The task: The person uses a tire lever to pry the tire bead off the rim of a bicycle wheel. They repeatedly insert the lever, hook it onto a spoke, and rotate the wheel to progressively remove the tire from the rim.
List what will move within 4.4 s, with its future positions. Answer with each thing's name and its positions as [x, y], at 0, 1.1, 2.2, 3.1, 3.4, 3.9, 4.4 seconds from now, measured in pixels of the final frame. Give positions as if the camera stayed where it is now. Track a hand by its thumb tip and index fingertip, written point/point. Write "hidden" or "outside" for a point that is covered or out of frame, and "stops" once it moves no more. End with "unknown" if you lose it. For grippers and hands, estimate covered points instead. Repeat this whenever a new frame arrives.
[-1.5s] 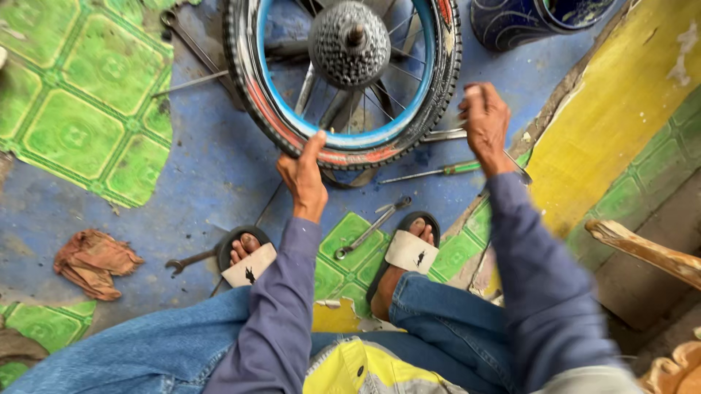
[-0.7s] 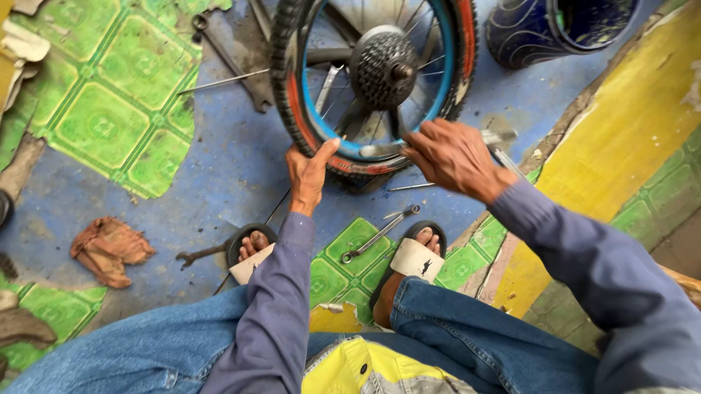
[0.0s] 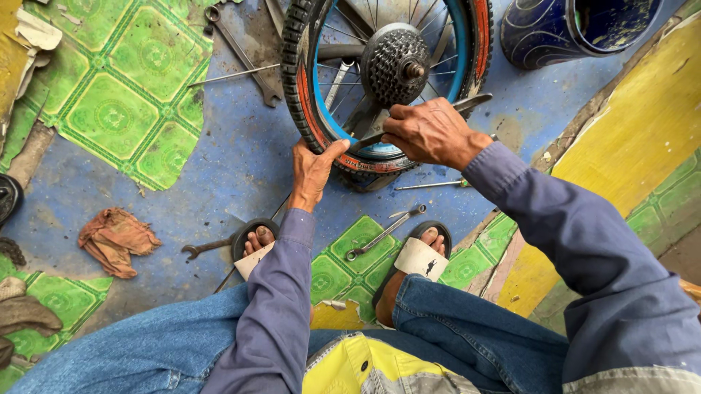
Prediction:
flat metal tire lever: [422, 120] [412, 175] [469, 87] [425, 189] [425, 187] [430, 183] [439, 163]
left hand: [346, 142]/[340, 136] [341, 144]/[337, 136] [337, 140]/[333, 131] [345, 141]/[337, 134] [362, 160]/[347, 140] [361, 159]/[351, 138] [357, 154]/[348, 138]
right hand: [385, 138]/[399, 133] [386, 176]/[383, 163] [425, 133]/[444, 123] [416, 179]/[418, 177] [417, 177]/[420, 175] [417, 174]/[421, 173] [419, 164]/[426, 149]

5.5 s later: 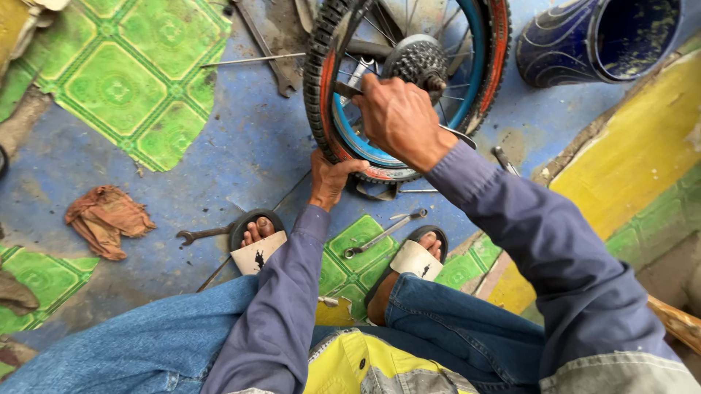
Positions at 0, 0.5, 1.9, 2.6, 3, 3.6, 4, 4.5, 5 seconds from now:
bicycle wheel with blue rim and tire: [406, 68] [409, 73] [401, 58] [384, 57] [393, 60] [399, 65] [396, 65] [394, 62] [397, 67]
flat metal tire lever: [403, 114] [346, 136] [353, 163] [413, 210] [501, 169] stops
left hand: [365, 164]/[360, 147] [363, 164]/[357, 150] [324, 108]/[328, 108] [302, 96]/[304, 92] [322, 108]/[319, 101] [326, 104]/[320, 94] [327, 112]/[336, 112] [324, 103]/[334, 112] [341, 114]/[344, 113]
right hand: [356, 100]/[373, 97] [347, 129]/[328, 139] [333, 175]/[332, 187] [398, 223]/[410, 215] [395, 161]/[407, 129] [382, 156]/[392, 141] [390, 178]/[396, 136] [395, 175]/[397, 138] [392, 141]/[394, 137]

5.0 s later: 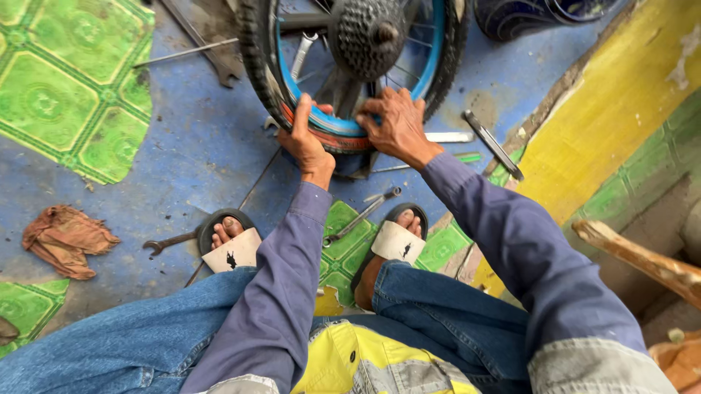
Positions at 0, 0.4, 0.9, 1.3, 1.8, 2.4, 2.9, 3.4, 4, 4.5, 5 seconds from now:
bicycle wheel with blue rim and tire: [353, 39] [356, 35] [352, 34] [353, 36] [342, 41] [337, 35] [333, 8] [307, 7] outside [326, 1] [330, 3]
flat metal tire lever: [440, 137] [440, 137] [440, 137] [440, 137] [440, 137] [440, 137] [423, 145] [466, 75] [414, 104] [415, 58] [390, 36]
left hand: [301, 98]/[305, 96] [322, 108]/[319, 100] [303, 95]/[306, 92] [309, 99]/[315, 97] [292, 108]/[304, 106] [279, 94]/[289, 94] [267, 47]/[269, 46] [230, 11]/[210, 7] [315, 99]/[286, 90] [305, 98]/[292, 85] [310, 97]/[303, 91]
right hand: [360, 120]/[362, 115] [363, 111]/[367, 112] [356, 124]/[361, 109] [358, 149]/[354, 113] [352, 151]/[349, 116] [414, 140]/[410, 103] [435, 145]/[431, 137] [429, 87]/[450, 47] [388, 110]/[412, 74] [384, 69]/[396, 65] [365, 64]/[377, 57]

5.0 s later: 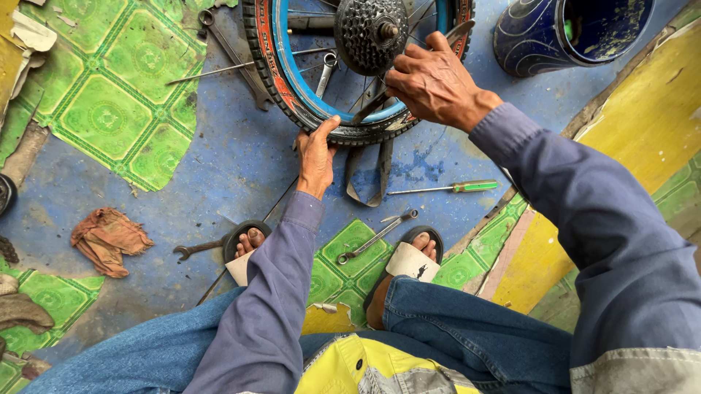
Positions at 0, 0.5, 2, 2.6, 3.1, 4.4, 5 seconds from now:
bicycle wheel with blue rim and tire: [359, 38] [361, 37] [358, 44] [357, 45] [353, 46] [337, 50] [361, 45]
flat metal tire lever: [412, 72] [390, 89] [430, 126] [439, 112] [441, 100] [396, 108] [406, 129]
left hand: [335, 121]/[329, 115] [340, 123]/[336, 115] [313, 120]/[307, 99] [369, 147]/[365, 118] [372, 155]/[367, 122] [364, 151]/[356, 115] [321, 112]/[295, 104]
right hand: [388, 93]/[400, 88] [390, 101]/[388, 90] [412, 127]/[421, 125] [418, 114]/[425, 107] [417, 111]/[424, 108] [382, 120]/[394, 120] [395, 134]/[401, 126]

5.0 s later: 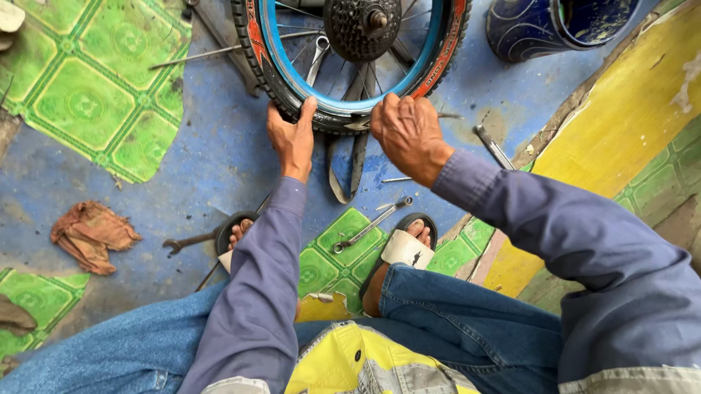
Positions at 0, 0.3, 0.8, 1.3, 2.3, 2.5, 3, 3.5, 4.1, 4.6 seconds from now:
flat metal tire lever: [403, 114] [408, 80] [395, 143] [356, 163] [419, 92] [424, 84] [408, 84] [397, 80] [386, 143] [346, 163]
left hand: [313, 99]/[285, 92] [324, 105]/[292, 84] [329, 119]/[305, 92] [325, 108]/[308, 91] [331, 104]/[308, 75] [339, 109]/[331, 90] [348, 138]/[336, 106] [355, 139]/[341, 107] [333, 125]/[333, 96] [333, 126]/[336, 102]
right hand: [388, 121]/[394, 113] [393, 81]/[407, 92] [387, 150]/[390, 145] [352, 174]/[359, 157] [407, 92]/[415, 93] [401, 90]/[416, 87] [403, 83]/[410, 93] [382, 92]/[392, 98] [381, 144]/[381, 152] [342, 173]/[350, 158]

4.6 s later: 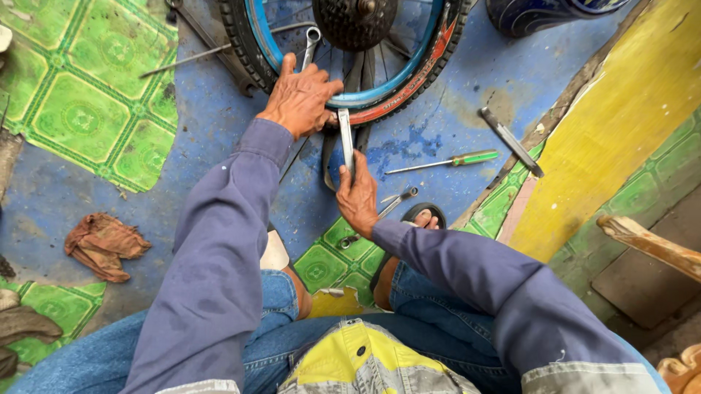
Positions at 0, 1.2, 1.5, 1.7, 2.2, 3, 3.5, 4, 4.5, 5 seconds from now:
bicycle wheel with blue rim and tire: [346, 22] [326, 20] [338, 6] [335, 4] [338, 9] [336, 17] [334, 3] outside [332, 1] [335, 1]
flat metal tire lever: [348, 155] [439, 122] [425, 79] [429, 66] [418, 51] [376, 146] [357, 144] [405, 124] [423, 109] [399, 67]
left hand: [332, 119]/[334, 93] [288, 118]/[294, 91] [315, 119]/[304, 72] [325, 135]/[327, 90] [338, 122]/[343, 99] [306, 91]/[269, 75] [303, 56]/[289, 50] [287, 50]/[272, 50] [280, 19]/[196, 5] [303, 82]/[292, 74]
right hand: [345, 166]/[352, 150] [428, 130]/[430, 121] [405, 76]/[421, 85] [406, 71]/[415, 73] [395, 69]/[402, 68] [371, 153]/[376, 130] [357, 158]/[362, 131] [404, 134]/[403, 118] [412, 112]/[412, 106] [384, 68]/[391, 72]

